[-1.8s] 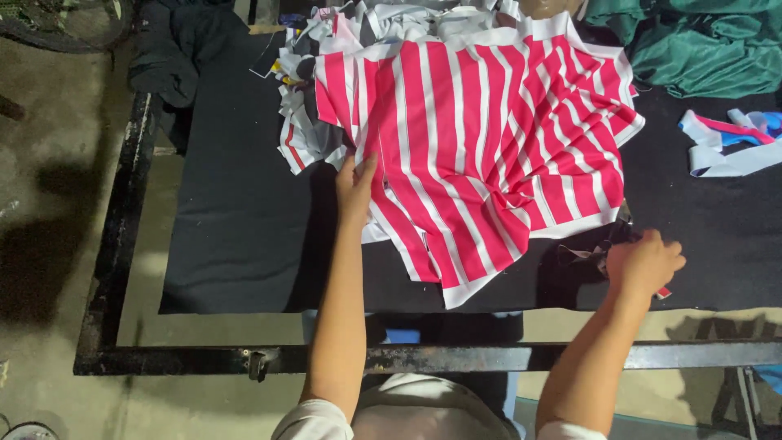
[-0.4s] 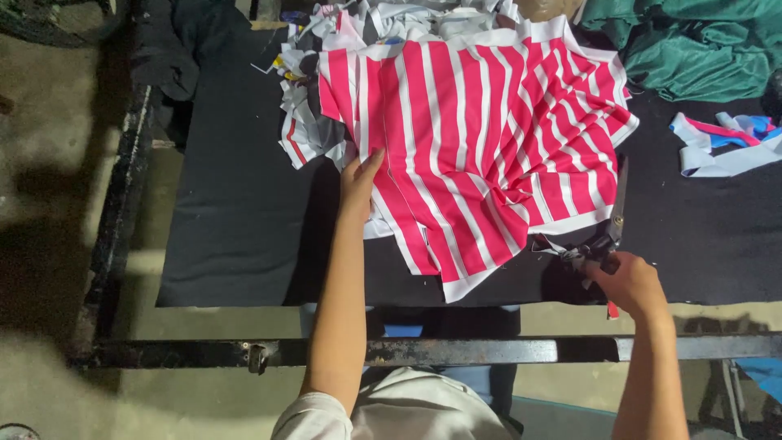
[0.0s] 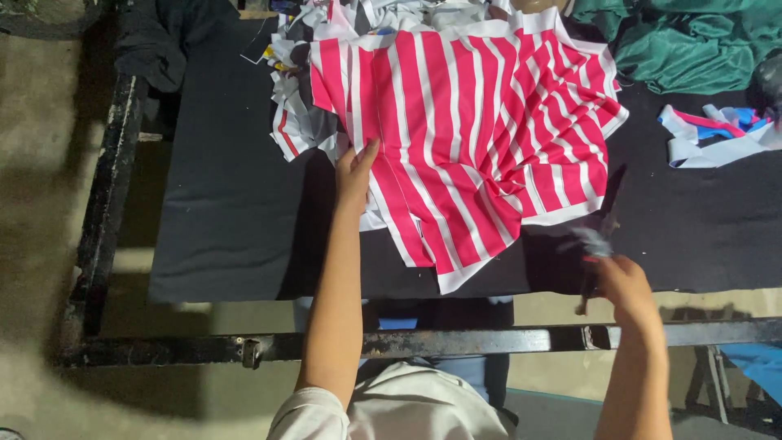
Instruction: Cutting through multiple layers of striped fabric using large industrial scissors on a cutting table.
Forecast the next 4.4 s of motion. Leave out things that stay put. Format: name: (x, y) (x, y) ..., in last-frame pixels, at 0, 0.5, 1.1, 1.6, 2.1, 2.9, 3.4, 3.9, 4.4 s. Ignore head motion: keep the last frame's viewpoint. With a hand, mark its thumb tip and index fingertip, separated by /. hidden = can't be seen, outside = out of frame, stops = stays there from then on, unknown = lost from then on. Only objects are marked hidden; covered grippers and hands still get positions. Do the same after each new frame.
large tailor's scissors: (606, 232) (672, 256) (538, 189) (440, 230) (425, 237) (417, 213) stops
left hand: (377, 141)/(377, 146) (379, 140)/(381, 143) (389, 136)/(387, 140) (381, 134)/(382, 131) (378, 134)/(376, 126) (389, 139)/(383, 130) (393, 137)/(387, 129) (396, 140)/(389, 133) (387, 145)/(388, 138)
right hand: (594, 262)/(591, 271) (626, 278)/(634, 264) (498, 230)/(502, 228) (453, 284)/(438, 273) (463, 294)/(439, 305) (428, 272)/(422, 279) (425, 258)/(420, 258) stops

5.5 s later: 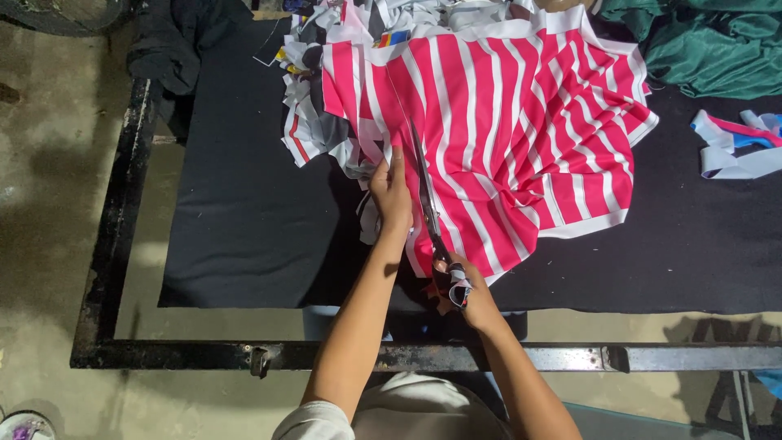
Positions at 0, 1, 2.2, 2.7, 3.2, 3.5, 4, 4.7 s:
large tailor's scissors: (431, 220) (432, 223) (434, 224) (436, 229) (560, 254) (633, 207) (635, 215) (666, 226)
pink and white striped fabric: (502, 147) (502, 147) (503, 146) (504, 148) (503, 153) (504, 150) (509, 149) (549, 154)
left hand: (399, 151)/(404, 147) (402, 153)/(408, 150) (402, 156)/(407, 151) (405, 153)/(409, 148) (394, 152)/(379, 154) (402, 151)/(382, 154) (404, 151)/(401, 168) (462, 225)/(463, 223)
right hand: (432, 266)/(430, 271) (437, 269)/(434, 270) (432, 269)/(436, 280) (431, 269)/(435, 285) (571, 311)/(568, 288) (610, 241)/(621, 251) (604, 254)/(638, 256) (454, 205)/(483, 179)

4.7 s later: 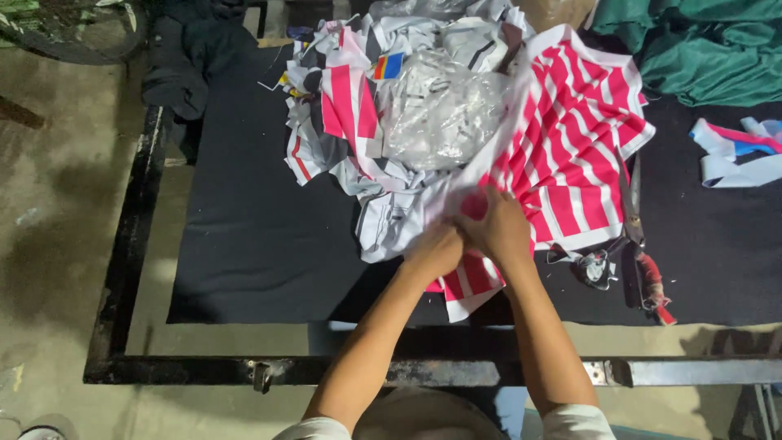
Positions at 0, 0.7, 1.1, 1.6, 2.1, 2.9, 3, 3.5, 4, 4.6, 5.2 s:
large tailor's scissors: (634, 230) (634, 230) (634, 230) (634, 230) (634, 230) (634, 230) (634, 230) (630, 247) (633, 248) (626, 261) (555, 284)
pink and white striped fabric: (544, 171) (549, 182) (550, 187) (546, 184) (546, 179) (503, 175) stops
left hand: (461, 242)/(462, 239) (475, 231)/(487, 230) (495, 262)/(506, 254) (507, 265)/(512, 243) (510, 256)/(509, 254) (412, 182)/(413, 177) (410, 179)/(414, 178) (395, 182)/(393, 178) (406, 183)/(405, 186) (402, 180)/(402, 182) (398, 176)/(390, 175)
right hand: (451, 222)/(479, 197) (611, 192)/(588, 185) (621, 181)/(598, 176) (613, 196)/(602, 195) (628, 204)/(616, 200) (498, 178)/(512, 154) (535, 189)/(549, 172) (617, 276)/(636, 269) (631, 273)/(642, 278) (630, 280)/(626, 287) (571, 322)/(558, 316)

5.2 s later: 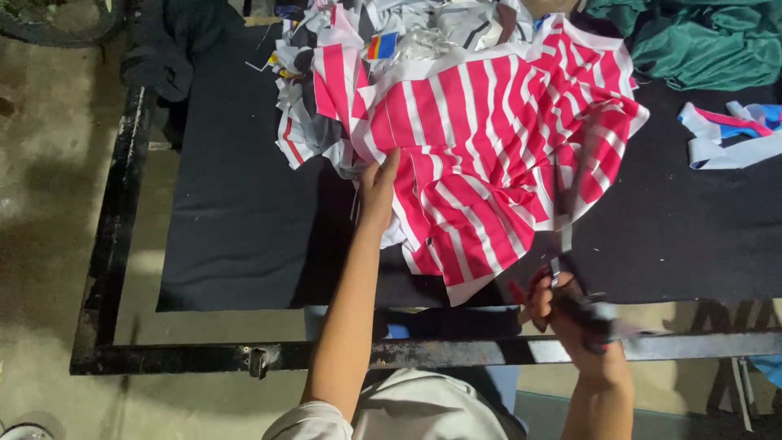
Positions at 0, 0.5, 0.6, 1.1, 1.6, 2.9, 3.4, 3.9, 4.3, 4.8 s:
large tailor's scissors: (562, 251) (465, 269) (464, 269) (459, 260) (464, 252) (456, 236) (448, 242) stops
left hand: (397, 152)/(387, 154) (398, 152)/(397, 151) (398, 151)/(396, 152) (398, 153)/(405, 153) (409, 159)/(411, 149) (419, 163)/(409, 149) (408, 166)/(399, 155) (404, 164)/(400, 155) (399, 163)/(397, 156) (398, 164)/(391, 156)
right hand: (571, 295)/(557, 290) (527, 335)/(474, 319) (522, 335)/(472, 322) (501, 321)/(463, 302) (510, 308)/(472, 286) (488, 291)/(475, 295) (462, 299)/(457, 288) (451, 303)/(448, 289) (460, 302)/(457, 297) (454, 309)/(454, 302)

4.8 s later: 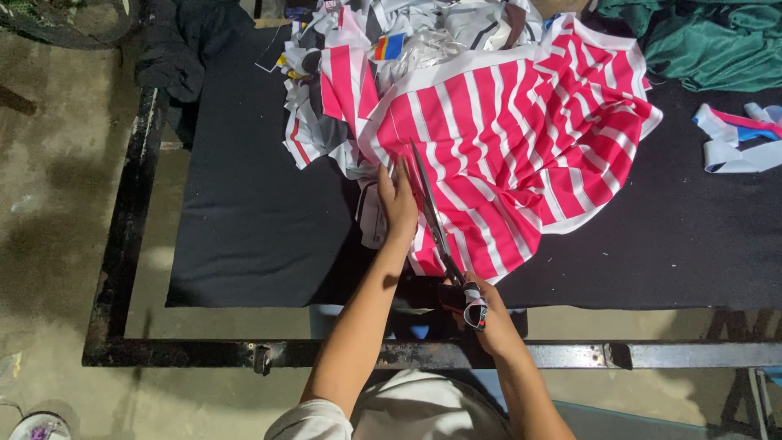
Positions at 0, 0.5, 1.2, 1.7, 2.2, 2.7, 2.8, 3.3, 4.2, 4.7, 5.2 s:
left hand: (401, 164)/(395, 155) (401, 161)/(402, 155) (412, 166)/(406, 156) (419, 160)/(412, 157) (422, 155)/(414, 150) (424, 161)/(418, 152) (425, 160)/(419, 152) (426, 160)/(421, 153) (424, 157)/(422, 153) stops
right hand: (454, 310)/(454, 303) (469, 299)/(442, 291) (448, 298)/(448, 301) (449, 304)/(453, 298) (440, 301)/(444, 294) (444, 298)/(445, 291) (444, 296)/(445, 291) (441, 298)/(441, 290) (444, 298)/(448, 296) stops

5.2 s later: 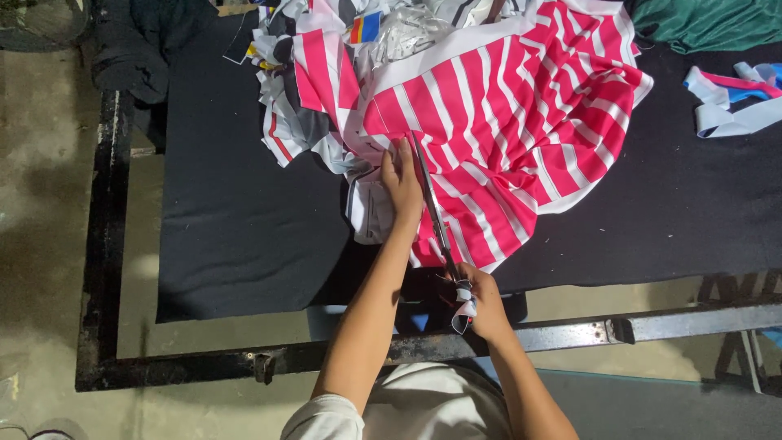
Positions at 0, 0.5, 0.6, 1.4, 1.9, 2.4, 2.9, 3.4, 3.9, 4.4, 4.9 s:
large tailor's scissors: (441, 236) (441, 237) (441, 236) (443, 237) (543, 249) (643, 219) (627, 213) (631, 221) stops
pink and white striped fabric: (502, 128) (502, 129) (502, 129) (502, 129) (498, 129) (500, 137) (502, 135) (505, 135) (544, 145) (548, 146) (576, 148)
left hand: (409, 145)/(404, 143) (408, 143)/(401, 139) (408, 143)/(401, 139) (412, 147)/(409, 143) (396, 142)/(391, 141) (404, 150)/(405, 145) (400, 152)/(401, 146) (424, 161)/(421, 158) (480, 231)/(470, 222) (494, 213)/(505, 208) (502, 229)/(514, 221)
right hand: (449, 292)/(450, 290) (446, 293)/(451, 292) (446, 293)/(452, 292) (446, 301)/(450, 295) (590, 331)/(545, 306) (619, 249)/(623, 256) (589, 251)/(617, 259) (500, 189)/(517, 170) (448, 185)/(460, 170) (612, 154)/(607, 149) (664, 158)/(657, 146)

